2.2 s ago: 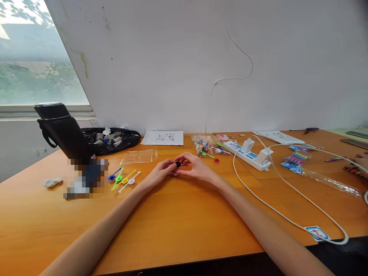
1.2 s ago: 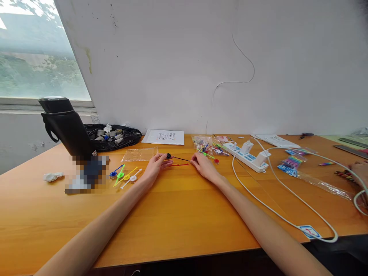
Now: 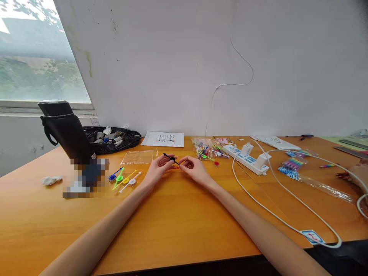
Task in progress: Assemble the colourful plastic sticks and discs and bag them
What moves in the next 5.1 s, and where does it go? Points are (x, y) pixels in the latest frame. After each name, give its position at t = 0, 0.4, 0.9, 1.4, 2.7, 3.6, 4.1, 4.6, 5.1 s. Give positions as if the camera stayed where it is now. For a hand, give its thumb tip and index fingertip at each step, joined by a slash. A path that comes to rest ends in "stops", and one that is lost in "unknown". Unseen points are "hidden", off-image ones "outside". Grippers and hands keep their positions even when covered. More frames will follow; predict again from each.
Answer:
black plastic disc: (172, 158) (171, 158) (168, 157) (111, 170) (106, 197) stops
black plastic stick: (172, 159) (170, 159) (168, 158) (109, 177) (100, 200) stops
red plastic disc: (216, 163) (216, 163) hidden hidden (172, 167) (169, 160) (172, 161) (173, 162) (176, 162)
red plastic stick: (175, 168) (175, 168) (175, 168) (175, 168) (181, 169) (180, 157) (175, 161) stops
left hand: (174, 161)/(175, 156) (174, 160)/(174, 157) (170, 156)/(171, 156) (118, 171)/(117, 170) (176, 168)/(174, 165) (173, 163)/(171, 160) (177, 166)/(176, 159) (176, 166)/(177, 160) (178, 165)/(181, 162)
right hand: (180, 166)/(179, 164) (180, 165)/(178, 164) (204, 167)/(201, 167) (188, 170)/(187, 171) (180, 166)/(179, 163) (183, 157)/(182, 157) (176, 165)/(176, 164) (175, 165)/(178, 163) (176, 165)/(171, 163)

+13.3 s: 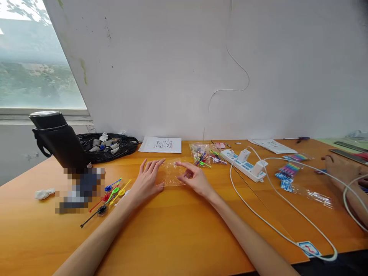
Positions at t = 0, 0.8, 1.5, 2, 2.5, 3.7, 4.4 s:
clear plastic bag: (173, 173) (173, 166) (180, 169) (182, 170) (179, 172) (172, 162) (172, 164)
white stick with disc: (129, 193) (129, 193) (129, 193) (129, 193) hidden (176, 154) (167, 169)
left hand: (162, 182)/(167, 160) (166, 175)/(159, 154) (167, 179)/(163, 157) (170, 181)/(167, 158) (170, 180)/(166, 158) (163, 176)/(159, 156) (164, 176)/(160, 155)
right hand: (179, 177)/(176, 164) (171, 177)/(169, 177) unknown

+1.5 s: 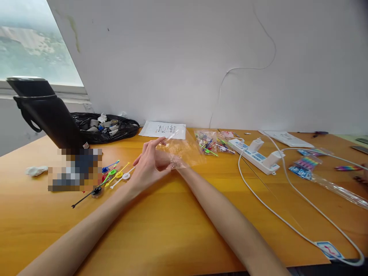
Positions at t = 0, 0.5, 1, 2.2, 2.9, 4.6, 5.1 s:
clear plastic bag: (184, 153) (185, 155) (183, 156) (175, 146) (174, 148) hidden (177, 154)
white stick with disc: (126, 176) (126, 176) hidden (180, 136) (168, 153) hidden (168, 162)

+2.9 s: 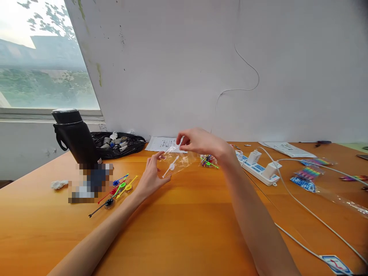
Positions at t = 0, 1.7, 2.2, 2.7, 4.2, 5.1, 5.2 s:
black plastic disc: (109, 202) (109, 202) (109, 202) (109, 202) (107, 204) (135, 153) (158, 139)
black plastic stick: (102, 206) (102, 206) (102, 206) (102, 206) (101, 207) (153, 147) (160, 139)
clear plastic bag: (177, 162) hidden (180, 168) (175, 166) (170, 161) stops
white stick with disc: (172, 166) hidden (171, 176) (167, 176) (162, 172) stops
yellow stick with disc: (128, 187) (128, 187) (125, 190) (146, 157) (166, 167) stops
right hand: (184, 148)/(178, 146) (136, 171)/(133, 173) (143, 189)/(140, 185) (156, 151)/(151, 153) (109, 201)/(106, 199) (139, 157)/(139, 154) (162, 145)/(159, 142)

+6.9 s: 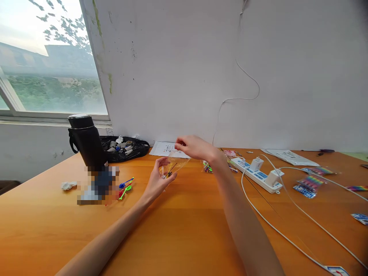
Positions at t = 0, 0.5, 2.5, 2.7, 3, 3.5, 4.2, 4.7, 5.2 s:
red plastic disc: (121, 192) (121, 192) (121, 192) (121, 192) (121, 192) (121, 192) (121, 192) (128, 181) (135, 169)
red plastic stick: (118, 195) (118, 195) (118, 195) (118, 195) (118, 195) (118, 195) (118, 195) (128, 183) (137, 173)
clear plastic bag: (174, 166) (177, 166) hidden hidden (180, 165) (180, 164) (181, 166) (182, 167) (185, 167)
green stick with disc: (128, 188) (128, 188) hidden (153, 163) (192, 132) (190, 150) (182, 166) (177, 176) (170, 180)
left hand: (176, 172)/(168, 159) (178, 180)/(171, 163) unknown
right hand: (177, 147)/(177, 151) (176, 155)/(170, 151) (142, 184)/(139, 185) (158, 159)/(154, 162) (200, 129)/(195, 133) (199, 144)/(194, 148) (147, 166)/(144, 169) (120, 204)/(110, 209) (135, 164)/(130, 166)

